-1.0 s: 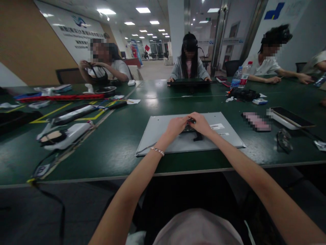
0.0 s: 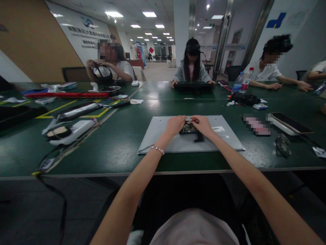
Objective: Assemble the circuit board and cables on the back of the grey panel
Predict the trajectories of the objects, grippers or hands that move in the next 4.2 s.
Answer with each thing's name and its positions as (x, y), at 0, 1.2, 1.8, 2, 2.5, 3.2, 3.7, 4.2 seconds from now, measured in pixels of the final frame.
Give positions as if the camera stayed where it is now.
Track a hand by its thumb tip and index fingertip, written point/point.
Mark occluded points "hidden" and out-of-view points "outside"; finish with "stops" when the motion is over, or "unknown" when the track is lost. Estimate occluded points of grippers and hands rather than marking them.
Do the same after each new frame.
left hand: (184, 120)/(186, 119) (177, 121)/(177, 124) (178, 120)/(178, 123) (177, 120)/(177, 122) (177, 121)/(178, 122) (164, 116)/(166, 117) (170, 122)/(170, 123) (171, 133)/(169, 130)
right hand: (194, 123)/(189, 119) (194, 120)/(190, 122) (192, 120)/(189, 121) (192, 120)/(189, 119) (185, 123)/(180, 118) (185, 122)/(182, 122) (178, 131)/(177, 132) (176, 135)/(175, 137)

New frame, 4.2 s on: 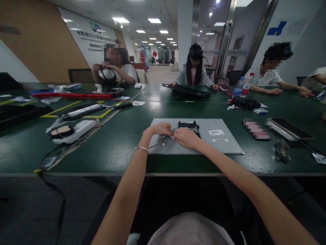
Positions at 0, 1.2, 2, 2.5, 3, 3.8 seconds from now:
grey flat panel: (190, 136) (190, 136) (190, 136) (190, 136) (185, 138) (161, 137)
left hand: (171, 136)/(169, 132) (172, 136)/(170, 133) (174, 136)/(170, 133) (175, 127)/(174, 126) (179, 122)/(179, 124) (186, 131)/(185, 125)
right hand: (176, 138)/(175, 139) (176, 139)/(174, 140) (213, 124)/(216, 121) (213, 128)/(216, 125) (210, 128)/(213, 126) (182, 140)/(187, 130)

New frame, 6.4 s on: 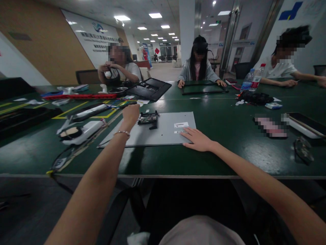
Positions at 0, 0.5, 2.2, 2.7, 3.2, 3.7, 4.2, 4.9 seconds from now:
grey flat panel: (154, 129) (154, 129) (174, 130) (183, 131) (189, 132) (192, 132) stops
left hand: (137, 109)/(139, 109) (138, 112)/(137, 107) (132, 116)/(134, 118) (139, 116)/(142, 119) (145, 114)/(148, 118) (148, 115)/(151, 119) stops
right hand: (183, 145)/(180, 133) (183, 145)/(179, 133) (219, 111)/(217, 111) (230, 108)/(224, 111) (230, 109)/(226, 110) (224, 115)/(227, 112) (220, 121)/(223, 115) (217, 123)/(220, 119)

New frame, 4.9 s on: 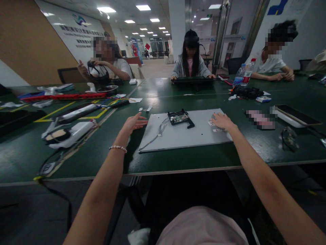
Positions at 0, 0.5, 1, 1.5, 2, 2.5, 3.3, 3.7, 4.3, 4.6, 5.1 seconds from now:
circuit board in black bracket: (179, 118) (179, 118) (182, 120) (185, 121) (189, 124) (189, 125) (189, 125) (187, 124) stops
left hand: (142, 113)/(145, 119) (153, 113)/(151, 109) unknown
right hand: (211, 119)/(214, 114) (208, 118)/(210, 112) (206, 119)/(207, 115) (207, 119)/(207, 115) (206, 120)/(207, 115) (206, 120)/(207, 115) (206, 120)/(207, 115) (205, 120)/(206, 115) (204, 121)/(205, 116) stops

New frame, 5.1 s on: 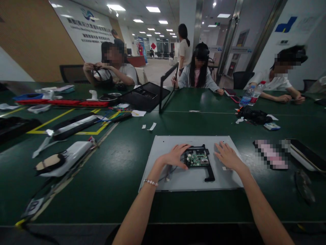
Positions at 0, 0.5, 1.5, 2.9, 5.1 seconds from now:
long white tape strip: (153, 127) (153, 127) (153, 127) (163, 132) (173, 141)
short white tape piece: (144, 127) (144, 127) (145, 127) hidden (175, 153)
left hand: (187, 171)/(192, 146) (189, 171)/(193, 146) (146, 130)/(148, 128) (161, 135)/(163, 134) unknown

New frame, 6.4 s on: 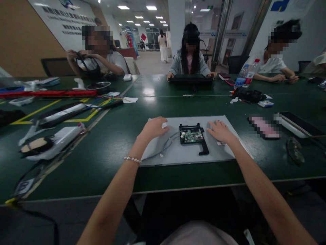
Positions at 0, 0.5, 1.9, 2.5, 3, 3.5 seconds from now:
short white tape piece: (165, 125) hidden (168, 130) (166, 128) (169, 130) (169, 134)
left hand: (168, 128)/(168, 123) (165, 127)/(167, 128) (168, 132)/(172, 128) (167, 129)/(168, 124) (166, 129)/(169, 127) (168, 129)/(170, 129)
right hand: (208, 129)/(209, 123) (189, 127)/(185, 119) (191, 120)/(187, 119) (196, 128)/(192, 127) (196, 128)/(193, 129) (194, 128)/(190, 123)

